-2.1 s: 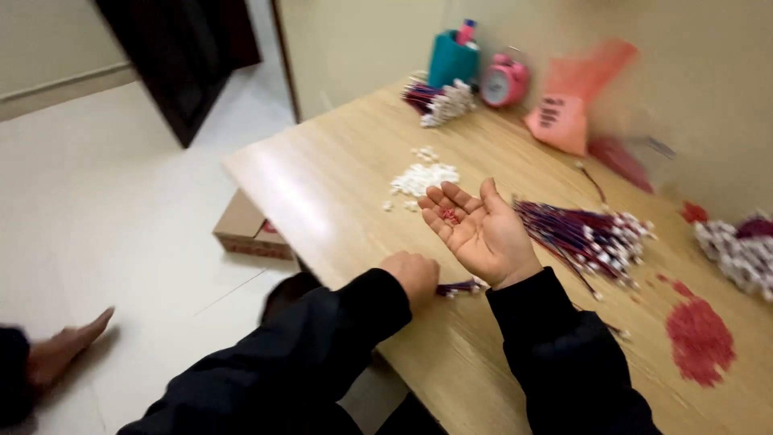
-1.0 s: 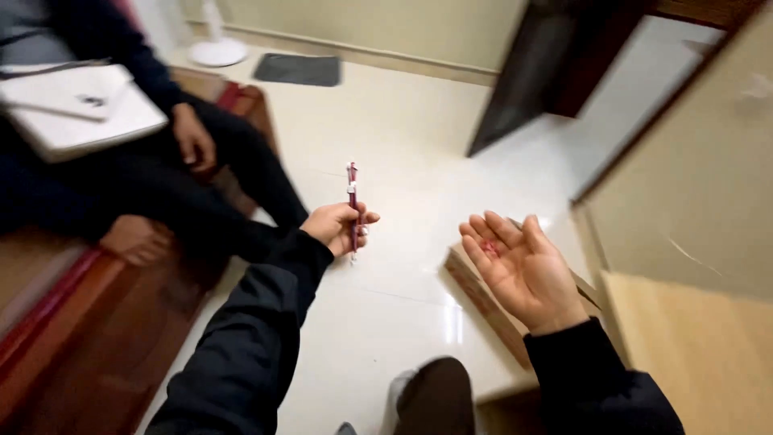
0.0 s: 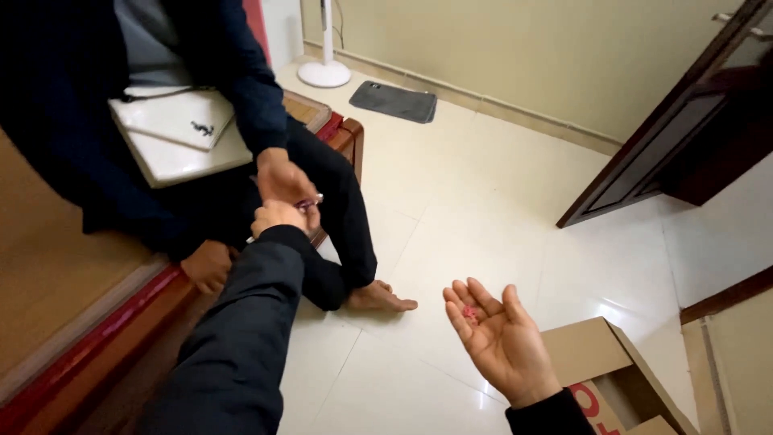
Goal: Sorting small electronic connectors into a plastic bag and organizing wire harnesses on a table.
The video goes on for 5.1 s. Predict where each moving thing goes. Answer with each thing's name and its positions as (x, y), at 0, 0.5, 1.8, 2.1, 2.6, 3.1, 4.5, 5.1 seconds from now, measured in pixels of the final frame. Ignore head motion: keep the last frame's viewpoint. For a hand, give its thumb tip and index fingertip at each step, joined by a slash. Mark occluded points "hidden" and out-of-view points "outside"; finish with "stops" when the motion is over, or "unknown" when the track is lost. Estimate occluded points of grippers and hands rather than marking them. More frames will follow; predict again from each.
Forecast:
small bundle of red-blue wire harnesses: (298, 205) (301, 193) (285, 126) stops
handful of tiny red connectors: (470, 314) (451, 301) (501, 305) (463, 303) (410, 300) (400, 272) outside (222, 9)
left hand: (304, 206)/(275, 208) (285, 212)/(282, 183) (417, 266)/(457, 249) (397, 266)/(440, 242) (353, 256)/(401, 222) (335, 235)/(382, 199) outside outside
right hand: (511, 286)/(469, 281) (494, 271)/(452, 267) (565, 280)/(495, 262) (527, 282)/(449, 261) (474, 265)/(455, 247) (408, 248)/(407, 241) outside outside

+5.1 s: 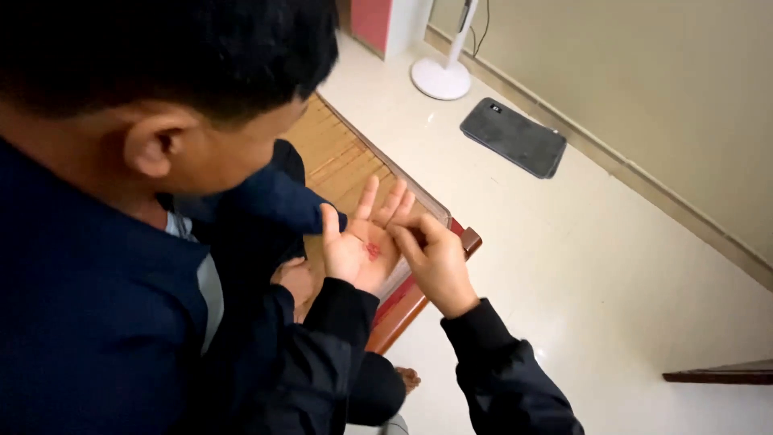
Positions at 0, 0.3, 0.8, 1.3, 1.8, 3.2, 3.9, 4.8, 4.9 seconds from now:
handful of tiny red connectors: (373, 250) (344, 246) (346, 232) (362, 238) (354, 222) (339, 289) (308, 275) (310, 276) (317, 262)
left hand: (319, 200)/(374, 176) (305, 204)/(354, 190) (310, 187)/(360, 175) (333, 191)/(376, 182) (319, 176)/(369, 164) (318, 244)/(363, 250) (283, 231)/(333, 234) (283, 229)/(333, 233) (287, 217)/(337, 220)
right hand: (392, 227)/(394, 221) (416, 241)/(420, 240) (377, 230)/(385, 223) (376, 222)/(384, 216) (365, 219)/(369, 210) (400, 310)/(396, 303) (368, 274)/(372, 257) (383, 259)/(383, 254) (392, 252)/(391, 248)

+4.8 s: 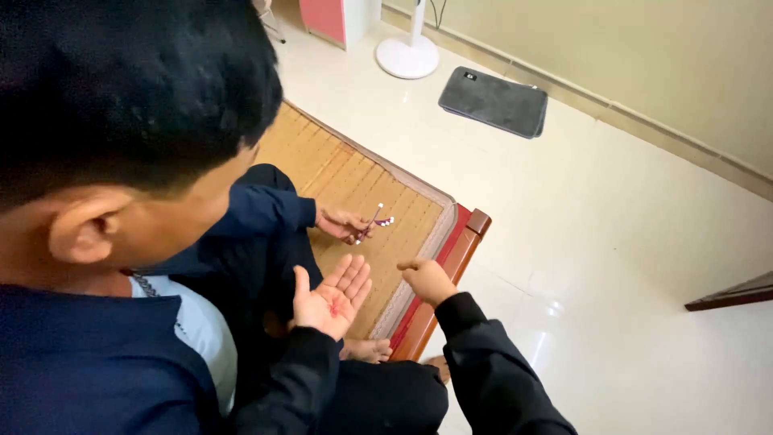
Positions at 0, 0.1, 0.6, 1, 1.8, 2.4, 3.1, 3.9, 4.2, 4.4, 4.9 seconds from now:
handful of tiny red connectors: (333, 308) (337, 292) (343, 260) (368, 250) (345, 245) (367, 249) (374, 254) (370, 252) (377, 257) stops
left hand: (294, 266)/(346, 257) (295, 252)/(348, 242) (300, 224)/(350, 209) (323, 211)/(374, 192) (304, 202)/(356, 187) (321, 204)/(374, 187) (328, 210)/(380, 195) (326, 208)/(378, 195) (335, 211)/(386, 200) stops
right hand: (402, 269)/(400, 263) (409, 260)/(407, 255) (414, 250)/(416, 242) (388, 254)/(381, 243) (390, 259)/(383, 244) (385, 261)/(377, 241) (383, 255)/(374, 246) (390, 256)/(384, 247) (382, 245)/(385, 249) (382, 248)/(385, 251) (392, 239)/(395, 248)

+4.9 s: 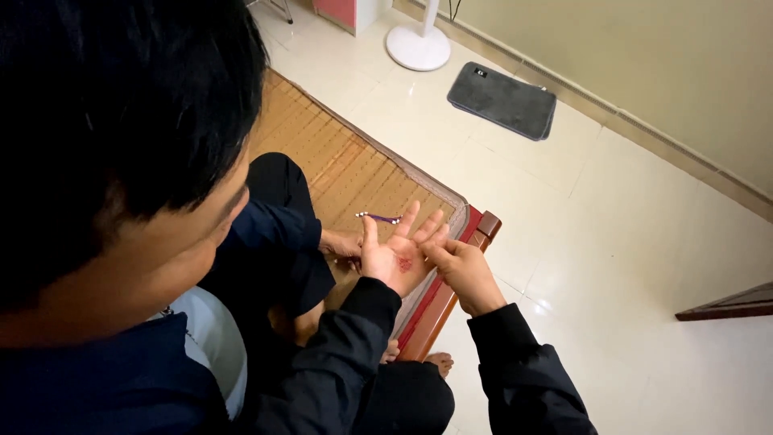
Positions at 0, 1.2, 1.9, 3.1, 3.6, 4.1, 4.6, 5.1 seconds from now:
left hand: (363, 213)/(416, 202) (367, 212)/(426, 201) (365, 207)/(432, 197) (361, 215)/(424, 202) (363, 213)/(426, 200) stops
right hand: (421, 244)/(421, 253) (417, 257)/(413, 247) (416, 247)/(417, 239) (409, 258)/(412, 254) (412, 256)/(412, 246) (420, 271)/(419, 261) stops

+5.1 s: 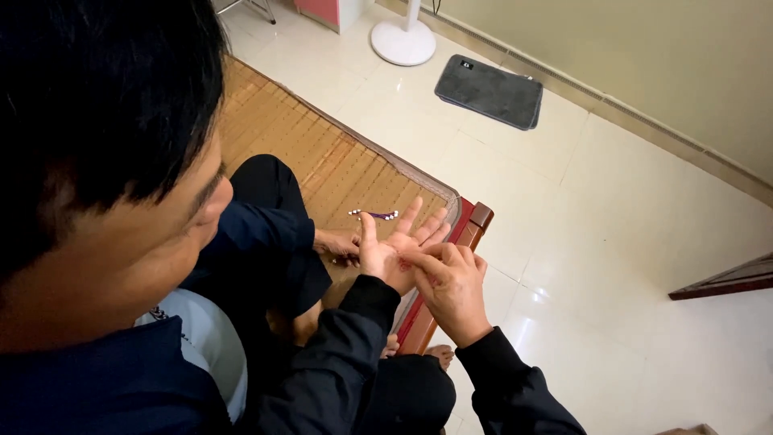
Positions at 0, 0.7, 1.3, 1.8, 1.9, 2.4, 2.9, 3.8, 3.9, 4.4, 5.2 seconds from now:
handful of tiny red connectors: (405, 263) (409, 267) (414, 277) (410, 275) (411, 277) (413, 276) (411, 279) (413, 279) (413, 279) (413, 284) (408, 290)
left hand: (359, 213)/(418, 199) (368, 214)/(427, 204) (373, 219)/(435, 212) (373, 219)/(433, 213) (374, 218)/(434, 213) (376, 218)/(436, 215) (371, 222)/(437, 216) (375, 225)/(436, 220) (376, 224)/(437, 219) (377, 226)/(439, 223) (373, 232)/(435, 230)
right hand: (414, 269)/(407, 260) (414, 259)/(410, 255) (411, 268)/(417, 265) (414, 261)/(419, 260) (415, 259)/(422, 259) (412, 261)/(414, 255) (454, 247)/(452, 243) (426, 274)/(421, 266) (426, 274)/(421, 267) (419, 270)/(415, 256) (411, 280)/(409, 270)

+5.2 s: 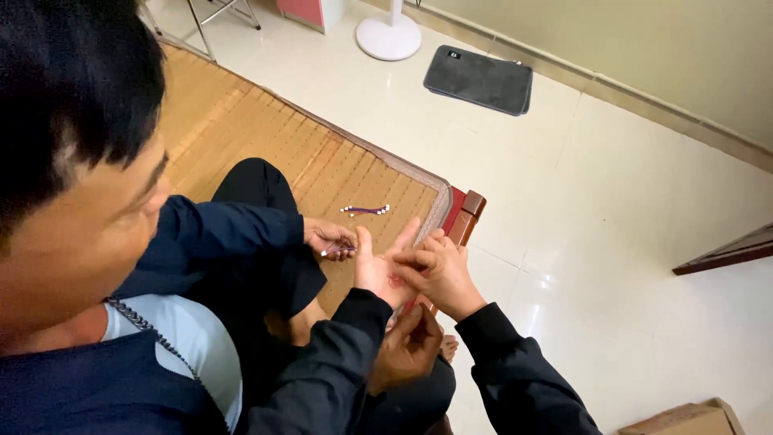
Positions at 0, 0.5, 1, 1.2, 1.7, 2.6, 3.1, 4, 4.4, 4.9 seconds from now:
handful of tiny red connectors: (395, 280) (396, 283) (398, 286) (400, 283) (401, 284) hidden hidden (356, 285) (356, 285) hidden
single wire harness with white plugs: hidden hidden hidden hidden hidden hidden hidden hidden (374, 220) (406, 235)
left hand: (356, 225)/(418, 219) (355, 225)/(421, 220) (420, 310)/(422, 306) (397, 282)/(417, 281) (365, 225)/(428, 222) (365, 234)/(414, 239) (353, 286)/(355, 285) (366, 260)/(361, 265) (372, 215)/(373, 217) (383, 234)/(380, 235)
right hand: (398, 270)/(395, 260) (399, 273)/(398, 261) (400, 279)/(395, 266) (401, 277)/(395, 265) (401, 279)/(399, 272) (393, 281)/(397, 274) (398, 280)/(400, 281) (409, 277)/(410, 274) (407, 251)/(408, 247) (385, 247)/(391, 235)

